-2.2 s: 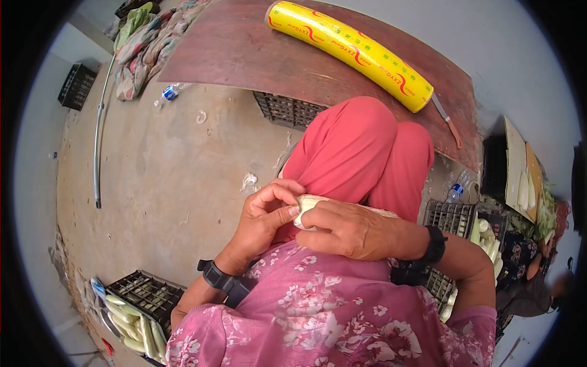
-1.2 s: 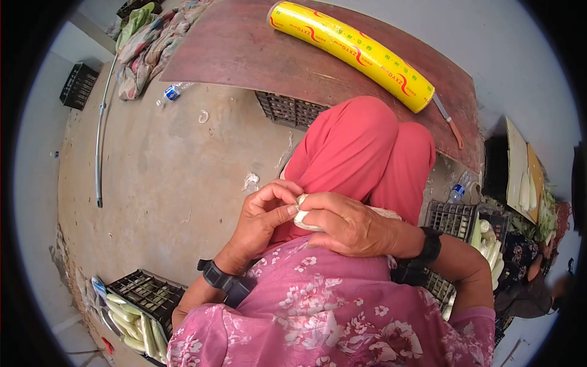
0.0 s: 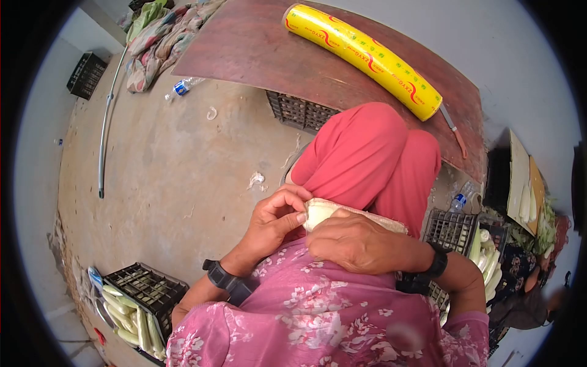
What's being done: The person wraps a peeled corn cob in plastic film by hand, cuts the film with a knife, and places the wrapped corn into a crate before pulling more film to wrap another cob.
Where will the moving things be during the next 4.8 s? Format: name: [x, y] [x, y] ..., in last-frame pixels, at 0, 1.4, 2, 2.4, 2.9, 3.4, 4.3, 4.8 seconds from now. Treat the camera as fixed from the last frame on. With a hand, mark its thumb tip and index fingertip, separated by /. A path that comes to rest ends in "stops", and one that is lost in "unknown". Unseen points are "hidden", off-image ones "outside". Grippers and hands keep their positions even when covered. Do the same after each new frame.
peeled corn cob in clear plastic film: [350, 217] [358, 222] [360, 221] [361, 222] [362, 221] [362, 219] [359, 220] [360, 211]
left hand: [306, 216]/[304, 214] [314, 232]/[332, 209] [306, 237]/[334, 212] [302, 241]/[334, 212] [306, 240]/[338, 211] [317, 221]/[345, 210] [321, 244]/[327, 230] [333, 238]/[329, 217]
right hand: [325, 260]/[322, 256] [319, 258]/[324, 262] [323, 261]/[325, 265] [322, 260]/[324, 265] [326, 263]/[317, 265] [373, 279]/[359, 268] [381, 236]/[382, 207] [385, 224]/[381, 192]

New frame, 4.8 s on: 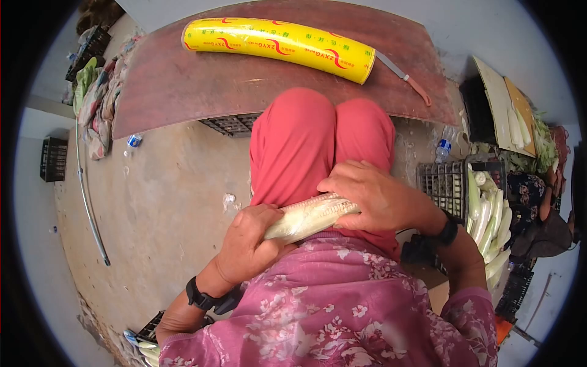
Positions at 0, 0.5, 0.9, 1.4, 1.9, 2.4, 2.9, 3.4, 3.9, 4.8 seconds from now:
peeled corn cob in clear plastic film: [308, 217] [309, 221] [307, 221] [303, 221] [292, 222] [290, 220] [292, 219] [301, 207] [312, 207] [321, 205]
left hand: [292, 250]/[276, 235] [276, 249]/[270, 251] [273, 248]/[284, 231] [286, 247]/[277, 241] [288, 245]/[271, 239] [289, 245]/[271, 234] [287, 237]/[277, 227] [280, 208]/[269, 205] [300, 236]/[288, 211] [296, 222]/[296, 213]
right hand: [340, 222]/[324, 190] [344, 204]/[336, 198] [340, 210]/[333, 205] [325, 213]/[320, 206] [312, 223]/[309, 215] [312, 215]/[311, 207] [311, 211]/[311, 203] [320, 226]/[320, 191] [338, 220]/[338, 190] [341, 220]/[341, 190]

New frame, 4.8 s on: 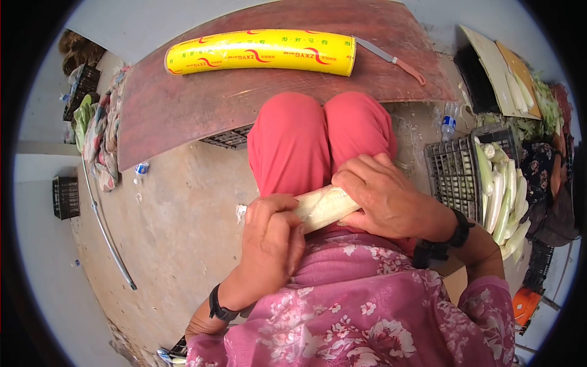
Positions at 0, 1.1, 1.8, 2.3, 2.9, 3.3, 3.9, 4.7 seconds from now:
peeled corn cob in clear plastic film: [321, 207] [322, 210] [316, 219] [319, 217] [324, 214] [330, 210] stops
left hand: [299, 228]/[297, 220] [305, 218]/[297, 216] [303, 215]/[295, 214] [309, 217]/[298, 216] [309, 226]/[323, 204] [307, 224]/[315, 197] [307, 222]/[324, 192] [304, 220]/[317, 189]
right hand: [345, 219]/[339, 189] [340, 224]/[328, 193] [309, 213]/[315, 203] [321, 205]/[321, 200] [325, 196]/[325, 193] [322, 193]/[323, 191] [318, 191]/[319, 188] [318, 182]/[315, 179]

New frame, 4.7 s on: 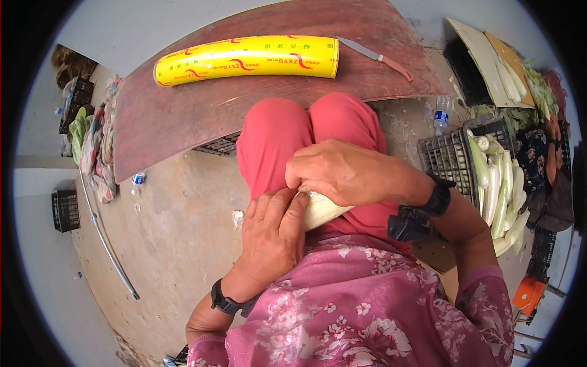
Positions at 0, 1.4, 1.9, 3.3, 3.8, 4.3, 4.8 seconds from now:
left hand: [293, 223]/[303, 192] [295, 221]/[298, 189] [298, 222]/[304, 193] [295, 225]/[298, 185] [299, 228]/[325, 214] [304, 229]/[324, 210] [303, 232]/[319, 215]
right hand: [304, 185]/[300, 182] [315, 188]/[315, 182] [322, 186]/[320, 180] [318, 197]/[325, 190] [327, 199]/[334, 194] [327, 185]/[328, 178] [308, 196]/[308, 186]

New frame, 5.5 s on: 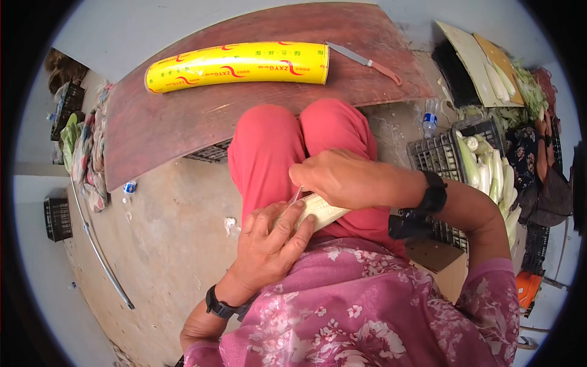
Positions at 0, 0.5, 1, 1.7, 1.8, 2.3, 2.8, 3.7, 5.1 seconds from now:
peeled corn cob in clear plastic film: [314, 212] [313, 214] [303, 221] [301, 222] [300, 221] [305, 217] [309, 219] [309, 222] [304, 220]
left hand: [300, 238]/[310, 218] [294, 240]/[302, 227] [284, 243]/[288, 238] [283, 244]/[286, 241] [284, 244]/[287, 241] [282, 238]/[300, 230] [291, 242]/[299, 225] [291, 241]/[298, 228] [282, 239]/[289, 231]
right hand: [307, 192]/[307, 183] [313, 192]/[313, 185] [302, 198]/[307, 191] [302, 189]/[305, 184] [303, 190]/[307, 185] [326, 201]/[323, 195] [341, 211]/[332, 207] [318, 205]/[320, 198] [304, 181]/[305, 178]

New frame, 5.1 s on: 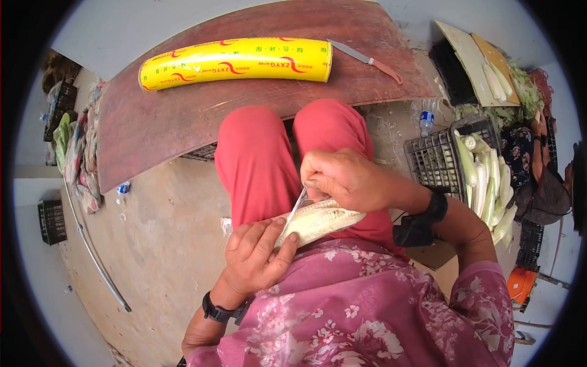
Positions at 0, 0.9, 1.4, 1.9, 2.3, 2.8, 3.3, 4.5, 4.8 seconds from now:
peeled corn cob in clear plastic film: [310, 223] [309, 220] [310, 218] [310, 218] [311, 214] [316, 210] [330, 208] stops
left hand: [287, 242]/[294, 234] [283, 240]/[288, 230] [278, 236]/[284, 219] [273, 233]/[283, 218] [292, 237]/[315, 222] [299, 237]/[328, 209] [293, 234]/[321, 195] stops
right hand: [309, 184]/[310, 180] [316, 185]/[318, 172] [319, 176]/[318, 169] [329, 197]/[329, 191] [338, 187]/[338, 181] [338, 189]/[338, 178] [356, 174]/[351, 165] [368, 193]/[378, 190] [367, 176]/[375, 171]

